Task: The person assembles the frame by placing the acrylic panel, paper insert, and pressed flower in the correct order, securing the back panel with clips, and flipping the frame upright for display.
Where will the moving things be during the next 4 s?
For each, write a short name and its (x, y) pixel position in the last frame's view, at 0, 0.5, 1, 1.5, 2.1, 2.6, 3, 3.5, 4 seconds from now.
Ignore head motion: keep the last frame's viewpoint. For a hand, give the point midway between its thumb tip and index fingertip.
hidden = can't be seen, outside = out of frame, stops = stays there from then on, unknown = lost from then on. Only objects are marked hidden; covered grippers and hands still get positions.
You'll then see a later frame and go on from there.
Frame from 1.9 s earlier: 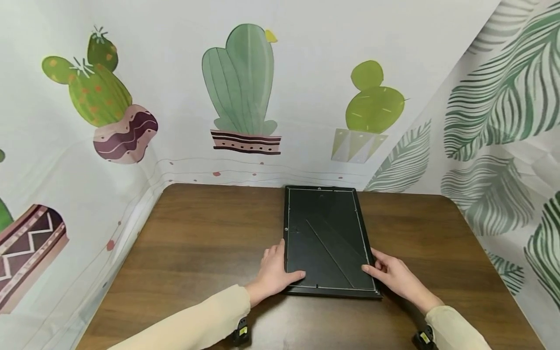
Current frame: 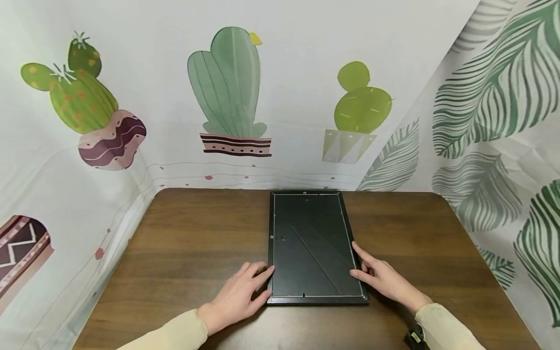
left hand: (273, 281) (270, 276) (270, 270) (272, 217) (276, 216) (276, 216) (276, 216) (275, 216) (272, 218)
right hand: (353, 259) (353, 259) (353, 259) (351, 243) stops

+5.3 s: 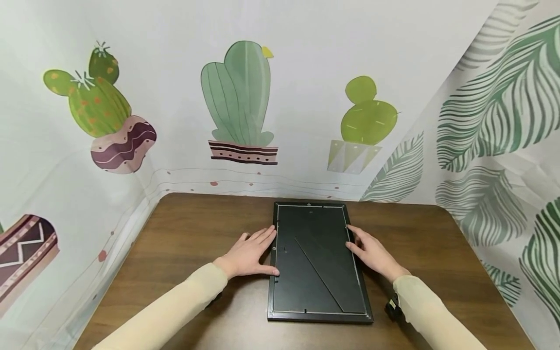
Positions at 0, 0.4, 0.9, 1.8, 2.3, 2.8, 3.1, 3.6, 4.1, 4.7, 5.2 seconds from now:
right hand: (348, 235) (349, 236) (349, 235) (347, 223) (331, 211) (330, 210) (329, 211) (329, 214) (329, 214) (335, 211) (355, 231)

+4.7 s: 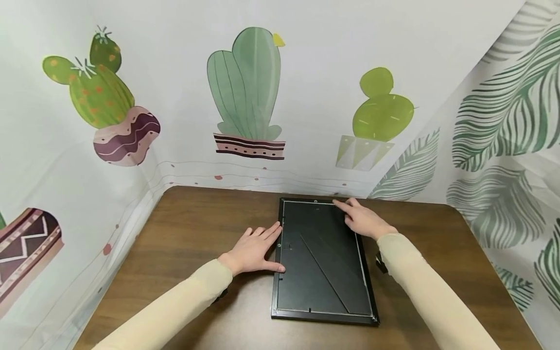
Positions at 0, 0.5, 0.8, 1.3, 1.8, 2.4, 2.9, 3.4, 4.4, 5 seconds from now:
black picture frame: (321, 257) (321, 257) (321, 257) (321, 257) (322, 257) (322, 253) (323, 240) (326, 222) (327, 208) (330, 211)
left hand: (284, 249) (282, 251) (280, 253) (281, 258) (281, 257) (281, 259) (281, 251) (281, 235) (275, 224) (276, 223)
right hand: (342, 209) (363, 230) (361, 244) (344, 261) (337, 263) (340, 260) (342, 253) (345, 246) (338, 248) (338, 258)

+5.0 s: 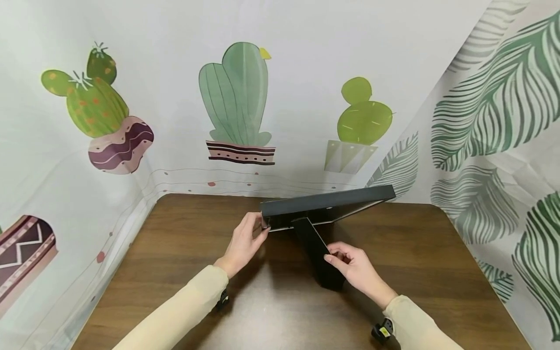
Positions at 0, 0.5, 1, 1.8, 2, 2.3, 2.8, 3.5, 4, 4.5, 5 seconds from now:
black picture frame: (319, 212) (320, 214) (320, 215) (323, 215) (327, 216) (325, 218) stops
left hand: (268, 225) (268, 225) (267, 225) (266, 228) (267, 235) (269, 249) (272, 263) (274, 273) (274, 270) (271, 271) (276, 288)
right hand: (328, 256) (326, 263) (377, 224) (401, 208) (404, 201) (400, 189) (395, 186) (386, 194) (376, 213) (362, 229) (384, 229)

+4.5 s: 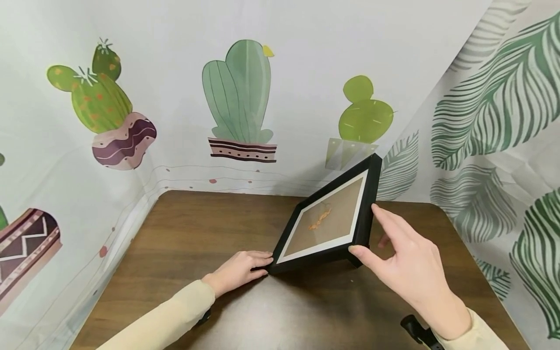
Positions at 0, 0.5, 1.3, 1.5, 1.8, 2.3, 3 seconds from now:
left hand: (272, 267) (277, 284) (267, 225) (269, 226) (267, 231) (267, 244) unknown
right hand: (363, 225) (384, 225) (401, 207) (401, 198) (397, 186) (393, 173) unknown

